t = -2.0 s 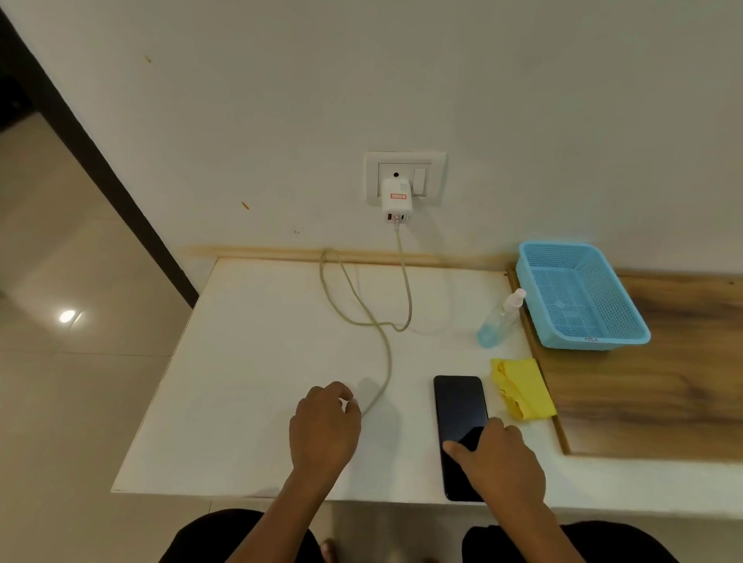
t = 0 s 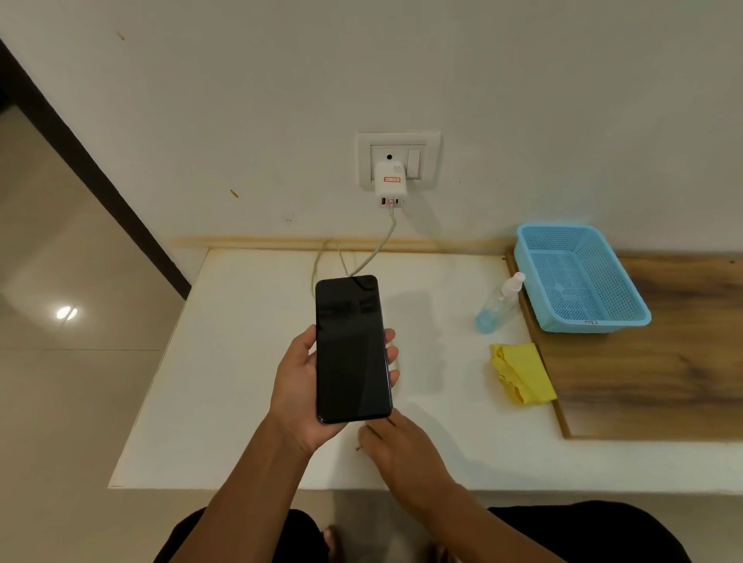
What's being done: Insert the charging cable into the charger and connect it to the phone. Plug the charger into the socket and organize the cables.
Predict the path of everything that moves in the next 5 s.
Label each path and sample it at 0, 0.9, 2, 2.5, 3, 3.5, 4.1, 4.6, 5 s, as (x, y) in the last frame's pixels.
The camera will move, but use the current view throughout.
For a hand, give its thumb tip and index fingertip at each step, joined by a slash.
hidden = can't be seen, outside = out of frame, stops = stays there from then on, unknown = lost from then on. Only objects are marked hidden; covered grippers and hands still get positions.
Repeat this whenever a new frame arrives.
black smartphone: (352, 348) (374, 330) (379, 333) (388, 334) (395, 338) (390, 355) (398, 351) stops
white charging cable: (316, 273) (321, 291) (322, 301) (321, 312) (320, 314) (321, 313) (319, 310) stops
left hand: (324, 327)/(371, 323) (346, 313)/(390, 302) (352, 313)/(396, 305) (361, 313)/(410, 315) (366, 317)/(416, 321) (370, 331)/(415, 334) (375, 328)/(422, 331) (378, 329)/(424, 333) (373, 324)/(421, 329)
right hand: (369, 435)/(366, 434) (391, 413)/(375, 419) (394, 413)/(382, 416) (399, 410)/(385, 423) (403, 414)/(389, 424) (472, 315)/(456, 322) (389, 203)/(400, 207) stops

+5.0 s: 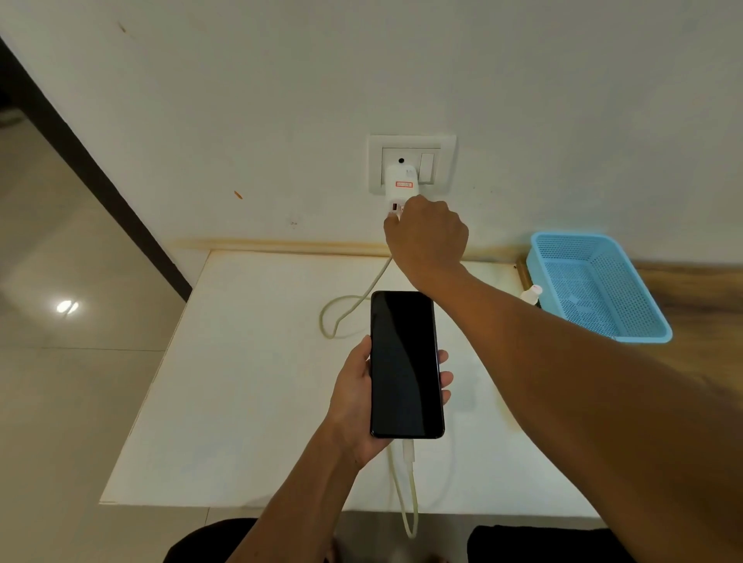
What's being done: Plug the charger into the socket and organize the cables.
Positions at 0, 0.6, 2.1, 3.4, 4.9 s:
black smartphone: (406, 363) (406, 367) (421, 371) (407, 388) (351, 389)
white charging cable: (323, 316) (322, 317) (324, 319) (398, 316) (398, 316)
left hand: (382, 338)/(433, 344) (381, 342)/(430, 346) (399, 340)/(445, 347) (389, 359)/(438, 361) (319, 353)/(368, 362)
right hand: (401, 207)/(413, 214) (396, 205)/(413, 217) (422, 443)/(409, 463) (434, 240)/(427, 225) (413, 380)/(385, 370)

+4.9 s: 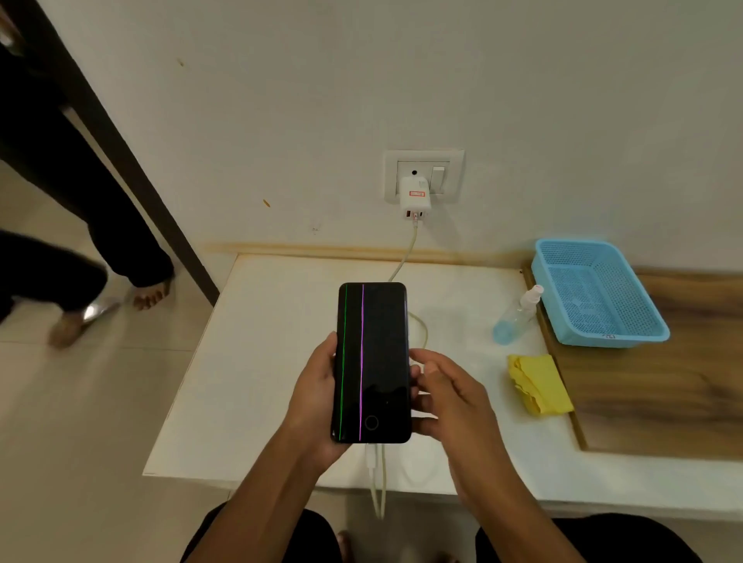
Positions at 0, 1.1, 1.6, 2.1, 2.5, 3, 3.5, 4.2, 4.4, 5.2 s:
black smartphone: (373, 362) (236, 363) (230, 369) (226, 372) (225, 371) (230, 363) stops
white charging cable: (423, 326) (423, 326) (423, 326) (423, 326) (423, 326) (423, 326) (401, 314) (366, 299) (363, 305) (366, 287)
left hand: (343, 338)/(385, 347) (207, 324)/(240, 339) (199, 331)/(237, 354) (204, 327)/(231, 366) (198, 327)/(228, 366) (229, 343)/(238, 366) (356, 378)/(354, 377) (390, 368)/(376, 375) (386, 352)/(371, 373) (364, 286)/(373, 291)
right hand: (425, 362)/(401, 352) (255, 384)/(259, 362) (249, 394)/(243, 379) (249, 398)/(246, 388) (248, 395)/(247, 384) (349, 372)/(341, 358) (410, 338)/(404, 326) (347, 297)/(337, 305) (363, 257)/(348, 262) (425, 261)/(419, 262)

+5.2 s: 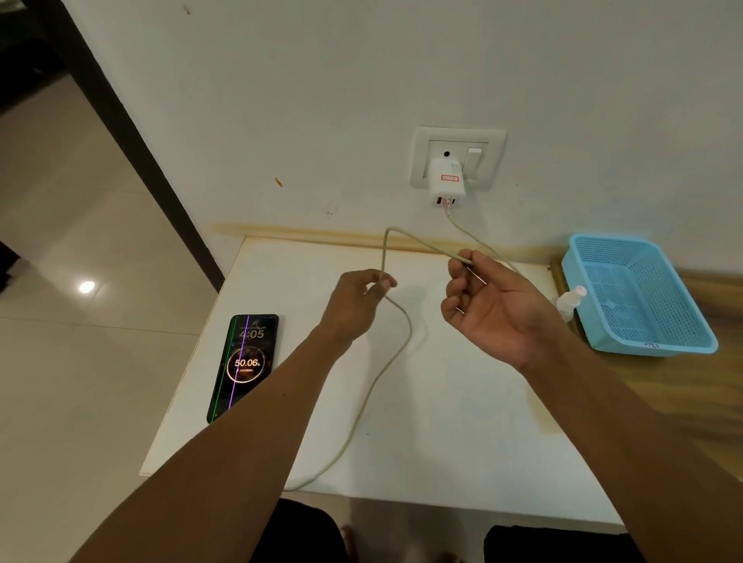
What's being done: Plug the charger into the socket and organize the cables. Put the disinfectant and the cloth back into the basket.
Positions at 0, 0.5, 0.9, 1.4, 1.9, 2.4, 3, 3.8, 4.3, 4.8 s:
white charging cable: (387, 279) (340, 265) (342, 263) (350, 252) (352, 253) (343, 254) (326, 264) stops
small disinfectant spray bottle: (563, 310) (563, 310) (563, 310) (563, 310) (563, 310) (563, 310) (563, 310) (563, 310) (563, 318) (645, 263)
left hand: (387, 279)/(396, 285) (331, 262)/(321, 276) (318, 268)/(332, 259) (342, 283)/(338, 250) (338, 285)/(342, 262) (332, 293)/(346, 277) (362, 342)/(373, 318) (511, 333)/(510, 302) (525, 328)/(527, 300) (532, 318)/(534, 290)
right hand: (465, 255)/(459, 256) (468, 270)/(467, 259) (455, 280)/(456, 253) (474, 291)/(458, 254) (456, 289)/(457, 246) (469, 305)/(471, 257) (494, 371)/(495, 346) (570, 338)/(586, 317) (546, 327)/(561, 306) (616, 262)/(631, 258)

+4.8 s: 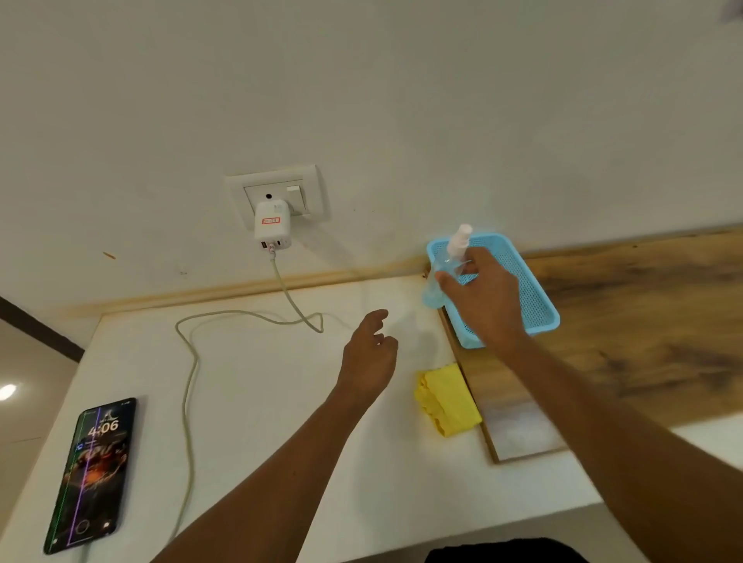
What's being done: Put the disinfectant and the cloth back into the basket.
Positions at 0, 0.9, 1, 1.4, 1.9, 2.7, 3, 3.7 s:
small disinfectant spray bottle: (447, 269) (462, 252) stops
yellow cloth: (447, 399) (447, 399) (447, 399) (447, 399) (440, 399) (443, 361) (485, 279) (481, 309)
left hand: (385, 339)/(388, 309) (391, 320)/(390, 290) (389, 320)/(388, 290) (389, 359)/(383, 338) (429, 405)/(413, 414) (435, 379)/(429, 381) (390, 336)/(398, 346) (368, 325)/(388, 337)
right hand: (439, 269)/(455, 262) (455, 259)/(470, 249) (455, 262)/(474, 246) (466, 365)/(467, 369) (467, 408)/(458, 402) (455, 373)/(463, 353) (495, 288)/(497, 273) (503, 310)/(499, 310)

